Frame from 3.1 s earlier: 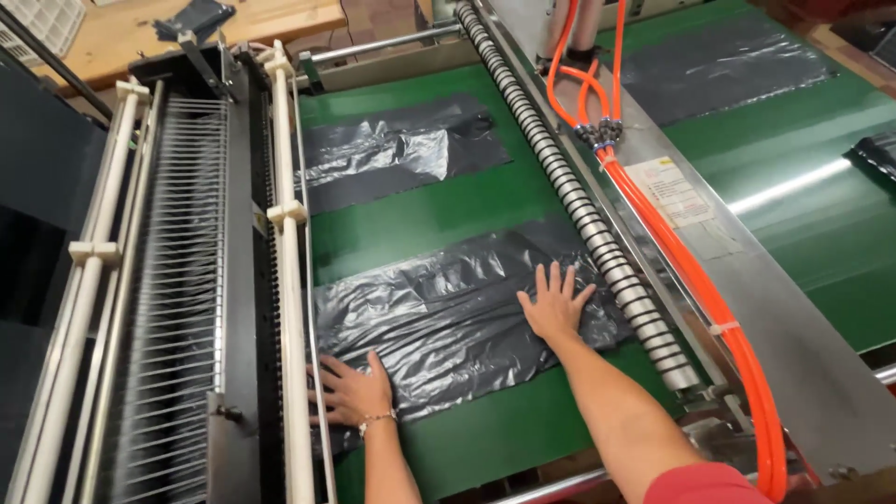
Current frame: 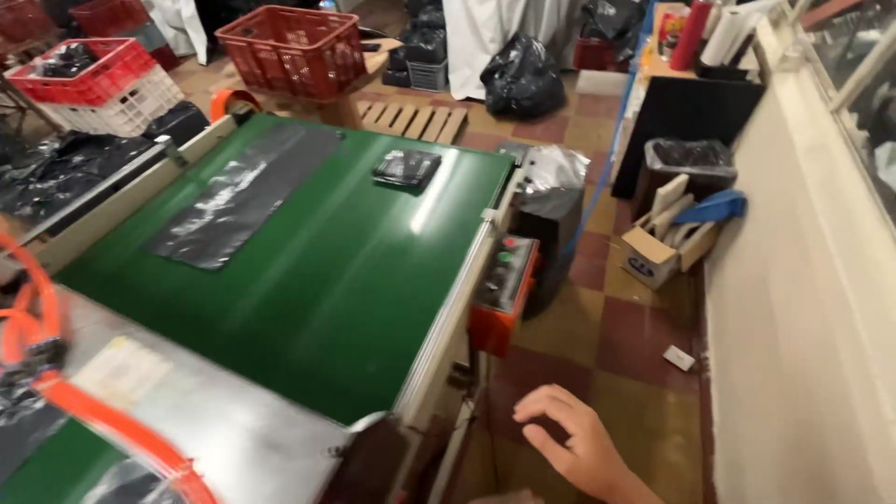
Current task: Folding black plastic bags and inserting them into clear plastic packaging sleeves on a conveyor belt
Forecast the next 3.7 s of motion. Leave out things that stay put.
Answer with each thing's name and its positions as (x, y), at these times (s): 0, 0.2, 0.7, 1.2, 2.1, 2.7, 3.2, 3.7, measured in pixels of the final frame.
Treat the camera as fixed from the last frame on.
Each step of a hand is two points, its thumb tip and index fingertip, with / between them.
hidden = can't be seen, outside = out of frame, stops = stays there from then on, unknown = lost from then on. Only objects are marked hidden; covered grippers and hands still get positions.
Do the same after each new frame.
left hand: (544, 470)/(539, 467) (573, 352)/(560, 312) (537, 283)/(517, 268) (683, 226)/(660, 230) (582, 173)/(569, 181) (544, 162)/(535, 173) (527, 173)/(527, 183) (463, 143)/(467, 148)
right hand: (524, 431)/(519, 430) (658, 466)/(647, 463) (740, 357)/(727, 356) (698, 194)/(689, 195) (588, 112)/(583, 117) (539, 108)/(536, 112) (480, 103)/(478, 108) (375, 112)/(367, 117)

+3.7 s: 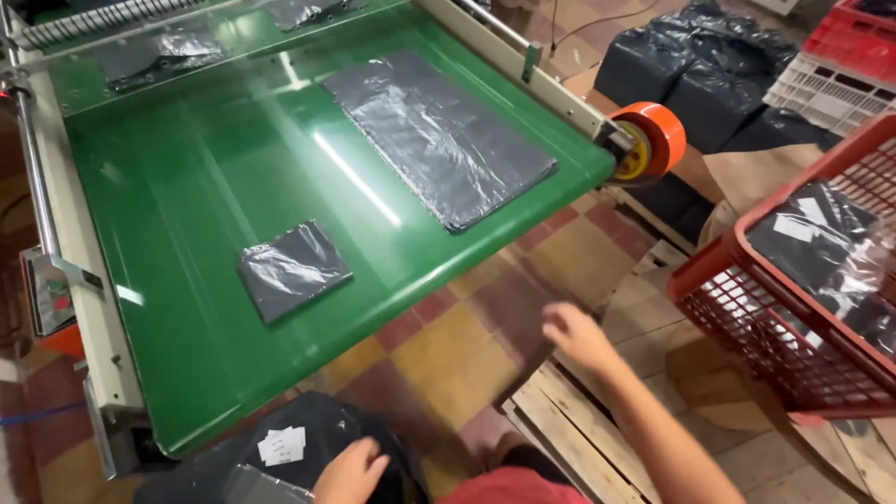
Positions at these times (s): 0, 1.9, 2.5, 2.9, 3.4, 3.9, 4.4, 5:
black plastic bag stack: (437, 137) (443, 146) (436, 200) (440, 205) (435, 182) (445, 187) (446, 177) (448, 196)
left hand: (387, 461)/(377, 463) (437, 177)/(440, 184) (361, 177)/(358, 177) (358, 177)/(346, 174) (422, 134)/(436, 137) (353, 194)/(398, 186) (405, 172)/(385, 166) (458, 196)/(413, 175)
right hand: (545, 328)/(545, 312) (554, 156)/(542, 146) (439, 129)/(438, 121) (430, 139)/(421, 122) (423, 108)/(415, 104) (505, 146)/(491, 139) (486, 156)/(472, 134) (456, 178)/(451, 146)

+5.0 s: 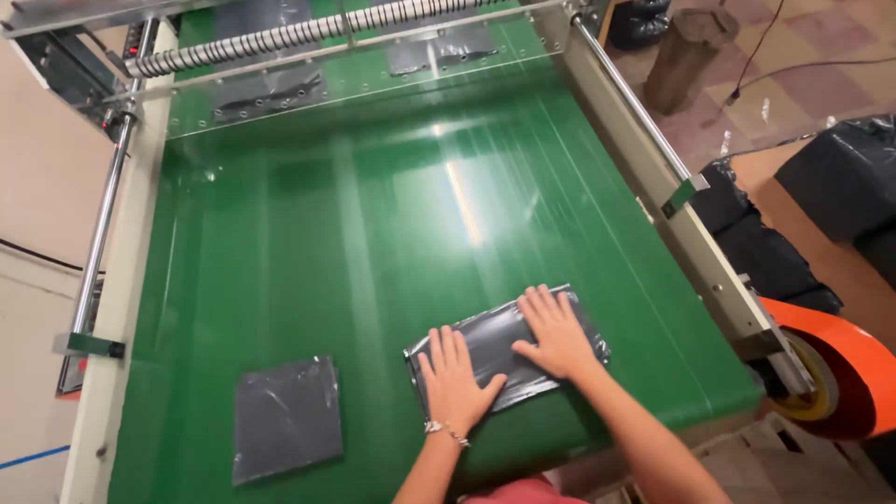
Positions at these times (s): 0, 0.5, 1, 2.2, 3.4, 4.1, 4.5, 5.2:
black plastic bag stack: (501, 350) (513, 359) (542, 364) (292, 410) (317, 461) (326, 497) (413, 477) (461, 417)
folded black plastic bag: (287, 419) (287, 419) (287, 419) (344, 393) (357, 406) (368, 442) hidden hidden
clear plastic sleeve: hidden hidden hidden hidden outside outside (200, 447) (346, 344)
left hand: (505, 380)/(457, 334) (483, 433)/(477, 434) (506, 359)/(494, 372) (247, 419)/(225, 422) outside outside (241, 457)/(240, 464) (388, 374)/(391, 378)
right hand: (512, 346)/(521, 299) (501, 434)/(484, 396) (569, 390)/(556, 378) (307, 390)/(297, 375) (306, 447)/(316, 439) (321, 480)/(327, 471) (423, 455)/(424, 440) (484, 405)/(482, 403)

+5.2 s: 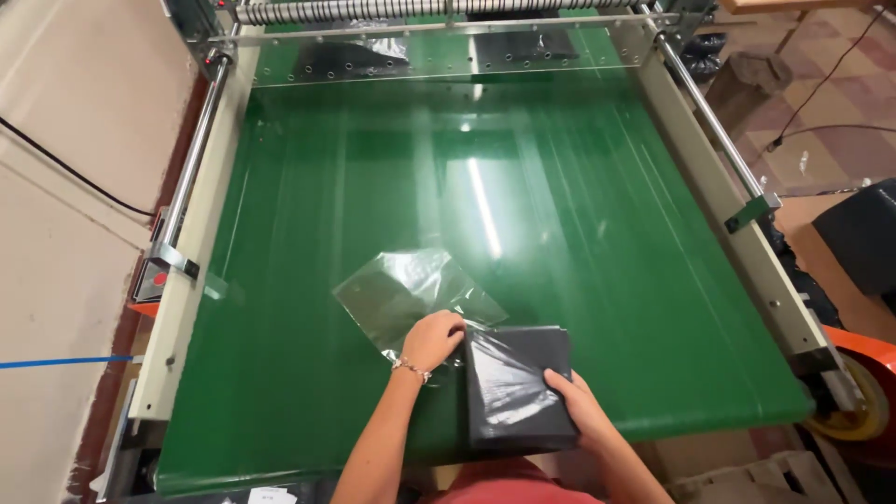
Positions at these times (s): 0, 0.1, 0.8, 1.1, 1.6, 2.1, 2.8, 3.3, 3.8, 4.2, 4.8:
black plastic bag stack: (519, 385) (518, 377) (469, 379) (465, 388) (470, 357) (441, 329) (388, 320) (380, 327) stops
clear plastic sleeve: (413, 301) (409, 295) (414, 300) (428, 302) (436, 304) (412, 310) (383, 334) (389, 341) stops
white paper label: hidden hidden hidden hidden hidden hidden hidden outside outside outside (464, 379)
left hand: (458, 332)/(459, 336) (455, 324)/(455, 333) (478, 317)/(481, 317) (486, 309)/(485, 314) (423, 353)/(421, 354) (435, 367)/(429, 371) (425, 405)/(427, 404) outside outside/(240, 503) outside (421, 402)/(423, 402)
right hand: (548, 374)/(541, 375) (545, 367)/(539, 365) (487, 370)/(489, 343) (479, 372)/(481, 351) (497, 332)/(488, 329) (473, 336)/(466, 329) (419, 302)/(414, 299) (481, 345)/(491, 328) (451, 368)/(456, 352) (345, 474)/(336, 450) (462, 387)/(472, 403)

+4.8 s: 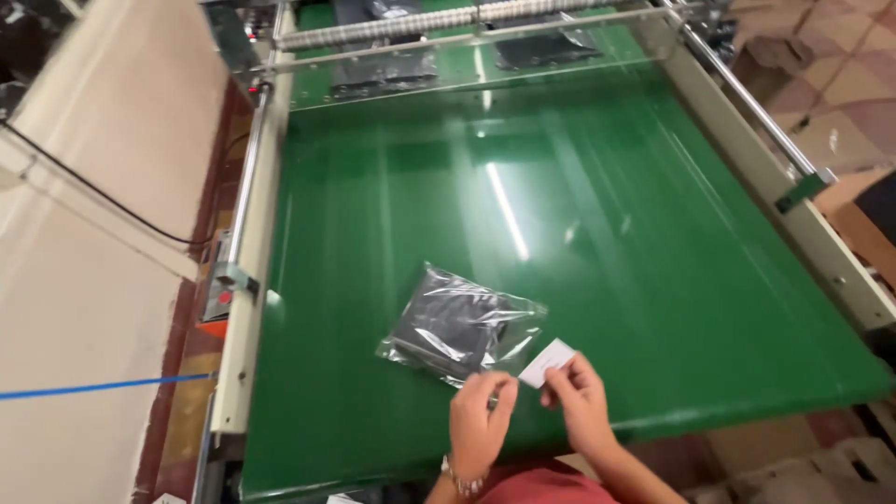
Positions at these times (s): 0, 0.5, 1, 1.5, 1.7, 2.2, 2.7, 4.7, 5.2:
clear plastic sleeve: (459, 329) (464, 327) (458, 312) (468, 311) (473, 318) (463, 319) (463, 323) hidden hidden
white paper label: (547, 364) (558, 361) (453, 323) (454, 335) (492, 363) (470, 371) hidden hidden hidden
left hand: (513, 387)/(513, 388) (504, 338)/(501, 345) (515, 339)/(515, 333) (531, 334)/(527, 334) (501, 331)/(500, 337) (527, 384)/(508, 382) (522, 372)/(519, 377) unknown
right hand: (546, 372)/(558, 387) (567, 358)/(558, 354) (465, 324)/(462, 305) (483, 314)/(465, 301) (490, 337)/(481, 308) (475, 361)/(476, 353) (493, 372)/(484, 367) unknown

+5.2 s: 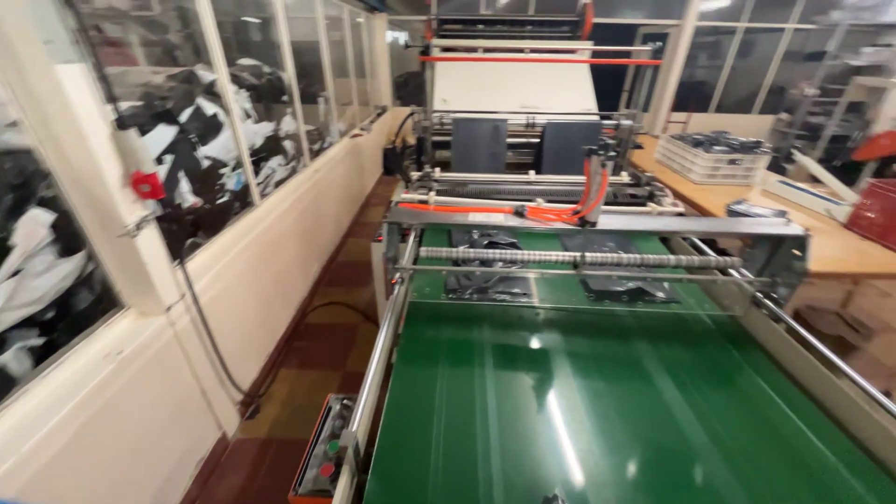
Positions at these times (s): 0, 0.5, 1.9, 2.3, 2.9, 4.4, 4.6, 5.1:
crumpled black plastic bag stack: (487, 266) (487, 266) (487, 266) (487, 266) outside stops

